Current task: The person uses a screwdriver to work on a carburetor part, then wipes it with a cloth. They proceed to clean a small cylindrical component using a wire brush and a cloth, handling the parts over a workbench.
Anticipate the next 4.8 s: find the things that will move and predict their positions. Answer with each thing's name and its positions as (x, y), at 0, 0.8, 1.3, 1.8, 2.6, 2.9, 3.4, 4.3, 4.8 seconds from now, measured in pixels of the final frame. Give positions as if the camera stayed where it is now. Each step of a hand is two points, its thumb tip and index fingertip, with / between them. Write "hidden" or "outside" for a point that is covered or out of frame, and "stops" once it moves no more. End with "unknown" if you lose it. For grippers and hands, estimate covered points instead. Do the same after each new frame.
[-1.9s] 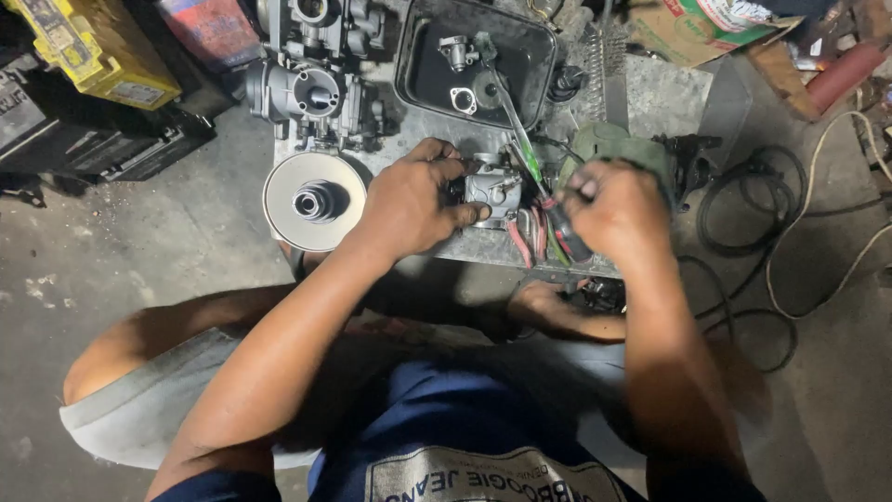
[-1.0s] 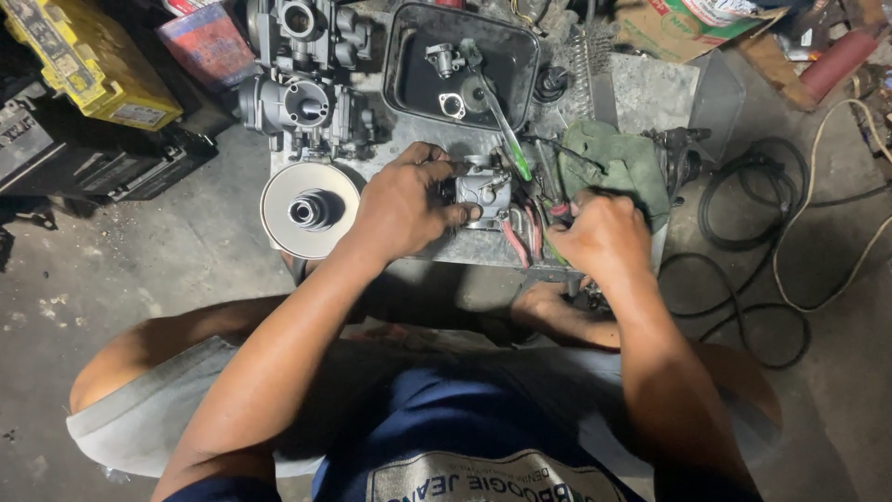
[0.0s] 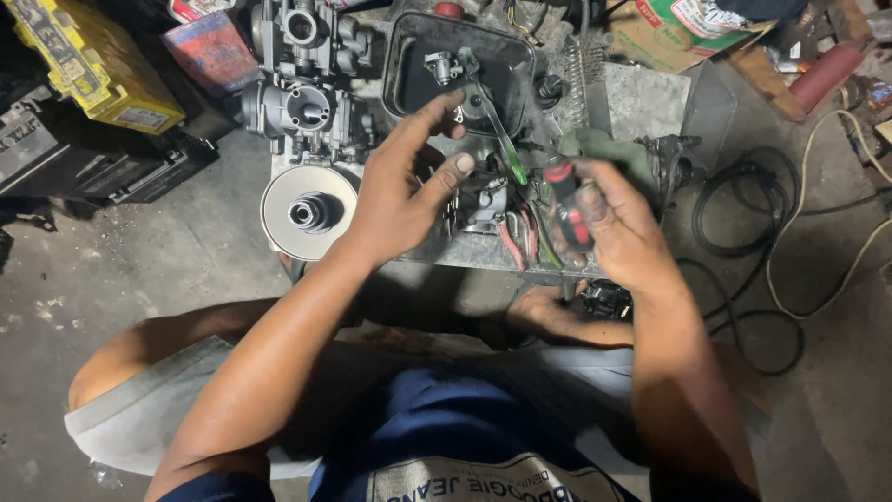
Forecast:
red and black screwdriver: (560, 179) (601, 126) (559, 118) (539, 126) (528, 129) (518, 125) (505, 122) (503, 139) (504, 141)
left hand: (469, 166)/(458, 95) (454, 165)/(457, 148) (467, 184)/(466, 168) (473, 214)/(464, 176) stops
right hand: (586, 196)/(557, 170) (630, 149)/(638, 84) (515, 161)/(537, 107) (496, 152)/(504, 140) (483, 157)/(513, 136) (485, 160)/(547, 82) (483, 154)/(562, 81) (498, 159)/(535, 96) (476, 155)/(524, 90)

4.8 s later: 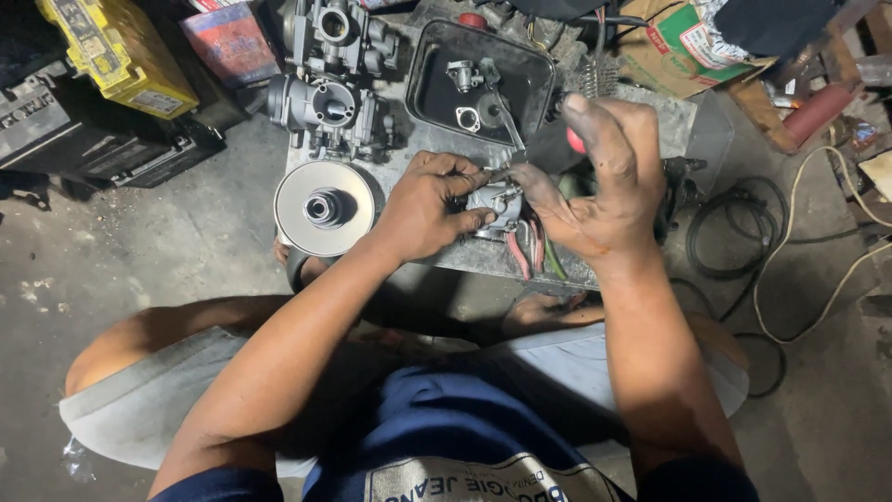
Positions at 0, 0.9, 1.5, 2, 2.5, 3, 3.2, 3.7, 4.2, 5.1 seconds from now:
red and black screwdriver: (545, 149) (548, 149) (552, 150) (559, 156) (556, 153) (552, 155) (556, 157) (557, 149) (562, 147) (623, 188)
right hand: (511, 160)/(574, 101) (526, 151)/(574, 106) (544, 149)/(586, 98) (505, 157)/(578, 105) (524, 148)/(580, 99) (546, 159)/(581, 98) (506, 169)/(584, 103) (511, 151)/(576, 97) (526, 163)/(613, 81) (580, 192)/(617, 158)

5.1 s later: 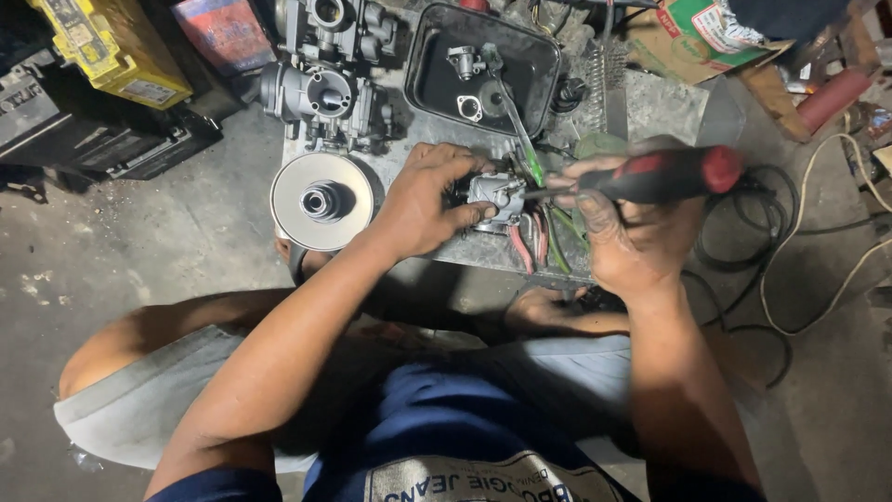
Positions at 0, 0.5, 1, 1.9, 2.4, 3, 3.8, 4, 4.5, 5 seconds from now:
red and black screwdriver: (627, 181) (602, 206) (577, 218) (575, 209) (574, 206) (573, 213) (579, 216) stops
right hand: (583, 187)/(621, 151) (567, 212)/(572, 202) (531, 224)/(562, 199) (594, 210)/(614, 246) (578, 208)/(607, 167) (578, 230)/(599, 178) (582, 227)/(610, 172) (546, 220)/(601, 188) (566, 223)/(607, 191) (568, 225)/(601, 190)

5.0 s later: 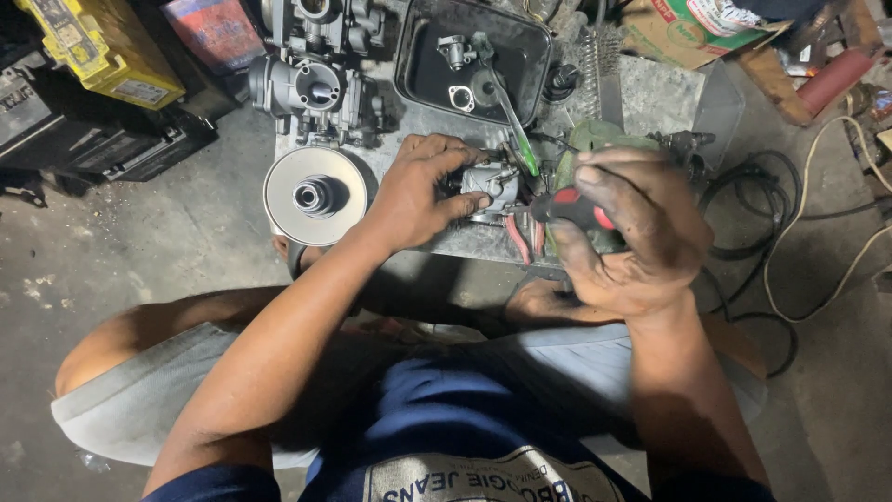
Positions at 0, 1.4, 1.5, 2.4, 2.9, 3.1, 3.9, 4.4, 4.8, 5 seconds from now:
right hand: (556, 213)/(586, 176) (541, 220)/(581, 184) (572, 233)/(591, 174) (556, 221)/(588, 174) (569, 229)/(590, 170) (546, 225)/(582, 181) (555, 237)/(588, 189) (552, 221)/(580, 185) (576, 227)/(583, 175) (556, 217)/(581, 180)

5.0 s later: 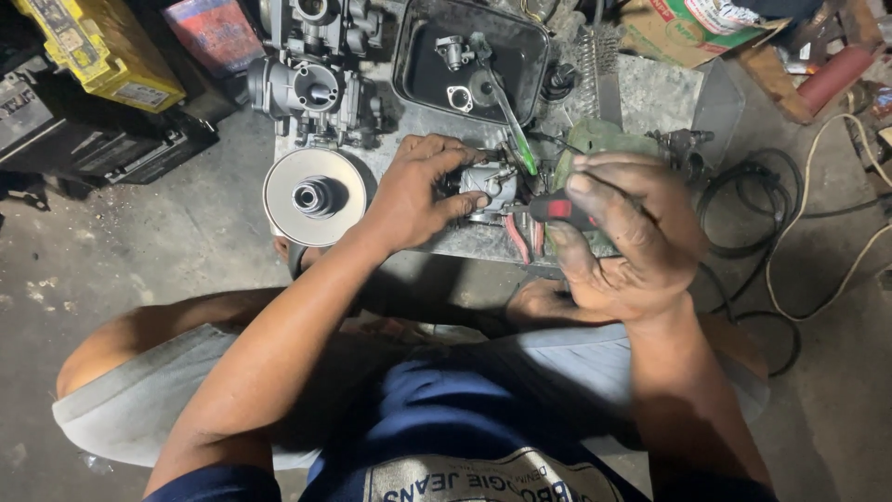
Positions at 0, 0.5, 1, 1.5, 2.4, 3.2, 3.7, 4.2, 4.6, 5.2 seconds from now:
right hand: (552, 217)/(576, 179) (569, 223)/(576, 170) (550, 237)/(586, 162) (533, 218)/(576, 171) (557, 234)/(571, 174) (562, 228)/(572, 172) (557, 240)/(563, 179) (538, 241)/(562, 177) (530, 220)/(567, 178) (537, 221)/(565, 181)

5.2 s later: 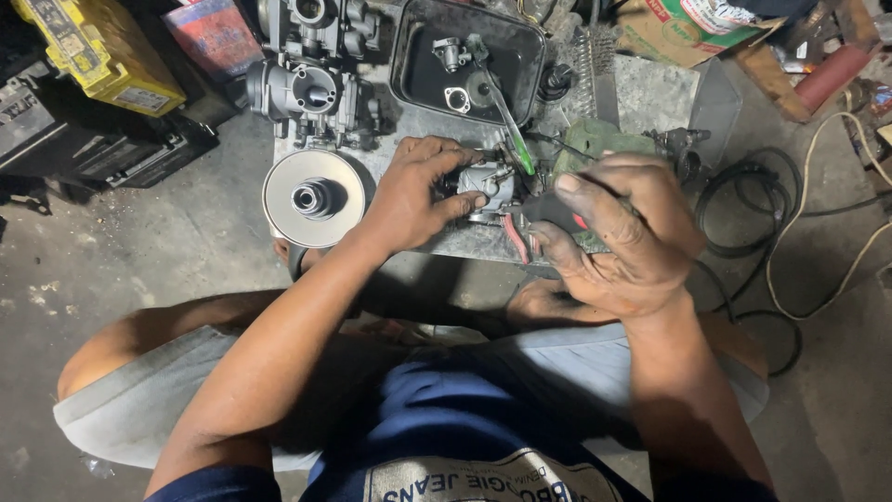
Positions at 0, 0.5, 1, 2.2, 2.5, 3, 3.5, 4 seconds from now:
right hand: (534, 221)/(562, 180) (554, 219)/(563, 172) (566, 227)/(573, 166) (567, 223)/(574, 174) (528, 230)/(569, 172) (545, 220)/(572, 169) (555, 234)/(569, 162) (532, 217)/(565, 176)

